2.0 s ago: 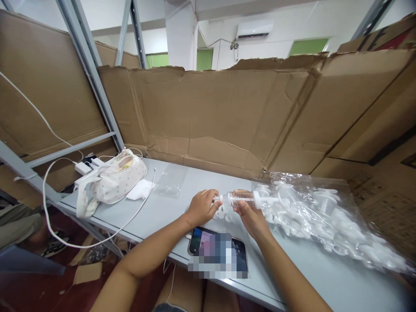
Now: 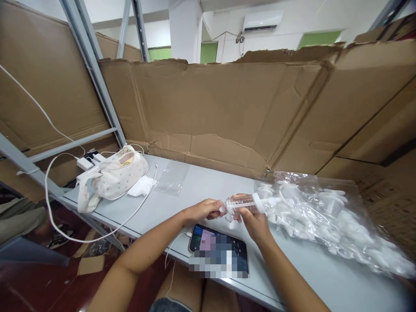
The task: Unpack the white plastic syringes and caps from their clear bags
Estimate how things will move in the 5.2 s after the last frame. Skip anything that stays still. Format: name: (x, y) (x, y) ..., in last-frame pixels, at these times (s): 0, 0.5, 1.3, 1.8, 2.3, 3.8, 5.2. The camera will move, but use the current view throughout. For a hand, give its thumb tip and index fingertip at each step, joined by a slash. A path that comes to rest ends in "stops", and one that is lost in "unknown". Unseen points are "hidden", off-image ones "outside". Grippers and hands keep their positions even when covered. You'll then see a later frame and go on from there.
clear syringe barrel: (240, 204) (243, 200) (241, 198) (247, 197) (247, 196) (223, 216) (243, 197)
white plunger with round lid: (266, 202) (267, 199) (264, 198) (272, 201) (270, 199) (214, 196) (202, 168)
small white nozzle cap: (222, 209) (221, 202) (218, 200) (215, 201) hidden hidden hidden
left hand: (223, 199)/(222, 218) (220, 196)/(220, 210) (225, 205)/(222, 200) (218, 194)/(220, 199) (210, 201)/(212, 200) (229, 209)/(230, 202) (206, 181)/(206, 180)
right hand: (237, 206)/(233, 198) (240, 201)/(235, 194) (238, 199)/(236, 193) (243, 198)/(244, 191) (242, 197)/(241, 191) (223, 210)/(216, 203) (239, 194)/(241, 203)

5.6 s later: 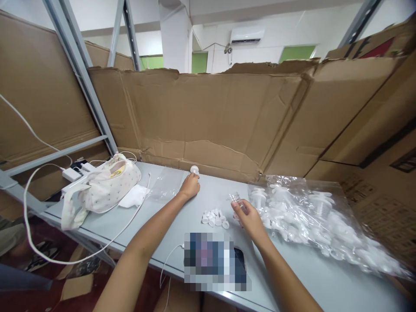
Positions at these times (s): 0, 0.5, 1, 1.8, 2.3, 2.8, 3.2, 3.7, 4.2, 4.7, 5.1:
clear syringe barrel: (236, 203) (236, 201) (239, 191) (209, 177) stops
clear plastic bag: (287, 207) (287, 207) (287, 207) (287, 207) (292, 206) (275, 197) (259, 188) (235, 192) (237, 191) (230, 182) (242, 180)
clear syringe with white plunger: (279, 198) (279, 198) (279, 198) (279, 198) (283, 199) (268, 194) (254, 190) (232, 193) (231, 195) (228, 185) (235, 186)
bunch of white nozzle caps: hidden hidden hidden (296, 232) (295, 231) (278, 224) (263, 217) (237, 224) (231, 221) (230, 216) (236, 220)
left hand: (197, 183)/(200, 179) (198, 183)/(201, 176) (232, 211)/(242, 198) (208, 187)/(212, 178) (211, 187)/(216, 177) (214, 191)/(219, 181) (221, 192)/(219, 179) (220, 192)/(221, 191) (227, 201)/(228, 196) (216, 187)/(219, 183) (221, 186)/(227, 180)
right hand: (232, 202)/(234, 210) (233, 201)/(235, 207) (236, 201)/(234, 194) (245, 199)/(254, 184) (293, 194)/(310, 198) unknown

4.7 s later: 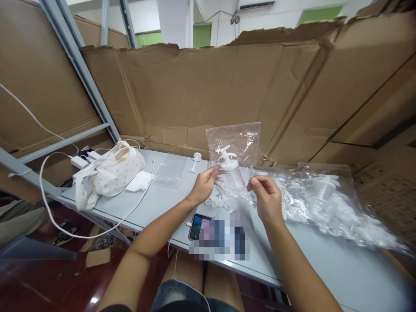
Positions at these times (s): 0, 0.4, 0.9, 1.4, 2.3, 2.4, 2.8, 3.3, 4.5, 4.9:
clear plastic bag: (233, 165) (245, 162) (241, 164) (237, 162) (221, 162) (221, 164) (222, 168) (227, 180) (214, 190) (222, 188)
clear syringe with white plunger: (230, 168) (238, 168) (234, 171) (231, 167) (223, 173) (223, 172) (229, 172) (229, 185) (222, 199) (229, 196)
bunch of white nozzle caps: (232, 197) (238, 200) (231, 201) (231, 201) (231, 198) (232, 197) (240, 195) (246, 203) (234, 227) (244, 222)
left hand: (218, 171)/(222, 167) (224, 170)/(230, 164) (220, 168)/(226, 165) (218, 165)/(223, 161) (215, 173)/(208, 161) (210, 169)/(199, 155) (194, 159)/(188, 150) (196, 168)/(201, 158) (179, 158)/(184, 165) (180, 164)/(187, 172)
right hand: (252, 179)/(251, 182) (253, 179)/(252, 181) (258, 178)/(254, 176) (254, 179)/(249, 174) (240, 189)/(232, 181) (242, 188)/(235, 182) (250, 185)/(242, 184) (256, 189)/(247, 192) (247, 212)/(235, 207) (256, 208)/(246, 204)

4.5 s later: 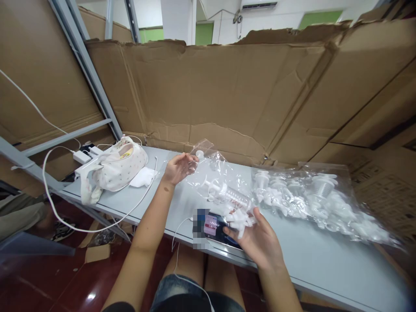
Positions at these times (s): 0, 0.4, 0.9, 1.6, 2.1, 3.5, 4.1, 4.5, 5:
clear plastic bag: (221, 185) (229, 183) (236, 181) (240, 171) (237, 176) (246, 168) (258, 160) (277, 161) (261, 159)
clear syringe with white plunger: (228, 193) (236, 191) (241, 187) (244, 171) (242, 178) (222, 156) (206, 148) (201, 164) (212, 178)
bunch of white nozzle caps: (239, 221) (249, 216) (256, 209) (262, 188) (260, 194) (267, 189) (278, 189) (289, 189) (278, 190)
left hand: (186, 154)/(190, 161) (187, 159)/(193, 168) (204, 168)/(204, 165) (204, 163)/(209, 168) (211, 173)/(215, 172) (188, 150)/(184, 151) (169, 155)/(164, 155) (174, 168)/(170, 168) (190, 180)/(189, 180)
right hand: (252, 207)/(240, 202) (260, 203)/(250, 199) (270, 197)/(262, 200) (267, 173)/(261, 178) (264, 179)/(258, 185) (269, 178)/(265, 175) (283, 178)/(278, 174) (298, 180)/(293, 175) (284, 179)/(277, 177)

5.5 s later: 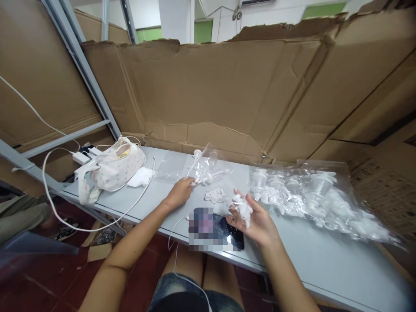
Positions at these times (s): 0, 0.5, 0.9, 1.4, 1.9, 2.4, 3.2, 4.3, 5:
clear plastic bag: (220, 182) (214, 181) (224, 171) (226, 168) (232, 172) (232, 176) (231, 180) (218, 187) (218, 186)
bunch of white nozzle caps: (242, 209) (237, 209) (248, 196) (255, 190) (257, 193) (254, 193) (254, 193) (246, 199) (234, 189)
left hand: (193, 186)/(198, 185) (191, 173)/(192, 172) (184, 160)/(188, 158) (192, 156)/(199, 153) (194, 154)/(201, 158) (200, 165)/(195, 164) (202, 169)/(201, 168) (211, 196)/(222, 186) (214, 191)/(225, 170)
right hand: (245, 194)/(236, 190) (240, 195)/(232, 191) (252, 182)/(242, 177) (258, 176)/(250, 173) (260, 178)/(252, 174) (259, 179)/(251, 177) (259, 180)/(252, 177) (249, 186)/(241, 182) (254, 189)/(243, 175)

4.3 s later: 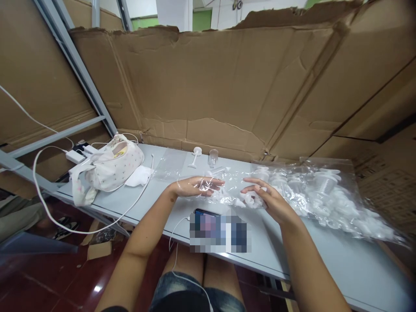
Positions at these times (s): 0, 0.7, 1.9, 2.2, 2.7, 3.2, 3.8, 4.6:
clear plastic bag: (220, 187) (220, 186) (226, 180) (229, 179) (250, 176) (263, 176) (263, 171) (215, 228)
bunch of white nozzle caps: (250, 200) (239, 191) (219, 188) (218, 188) (216, 189) (215, 189) (214, 194) (214, 194)
left hand: (213, 197)/(225, 185) (217, 192)/(228, 170) (213, 190)/(221, 181) (213, 190)/(220, 182) (211, 190)/(218, 183) (211, 194)/(218, 186) (213, 184)/(216, 181) (216, 174)/(217, 179)
right hand: (253, 185)/(244, 181) (259, 189)/(247, 174) (260, 181)/(257, 171) (262, 181)/(263, 172) (287, 178)/(289, 171) (297, 180)/(300, 171) (307, 182)/(314, 173) (240, 187)/(235, 181)

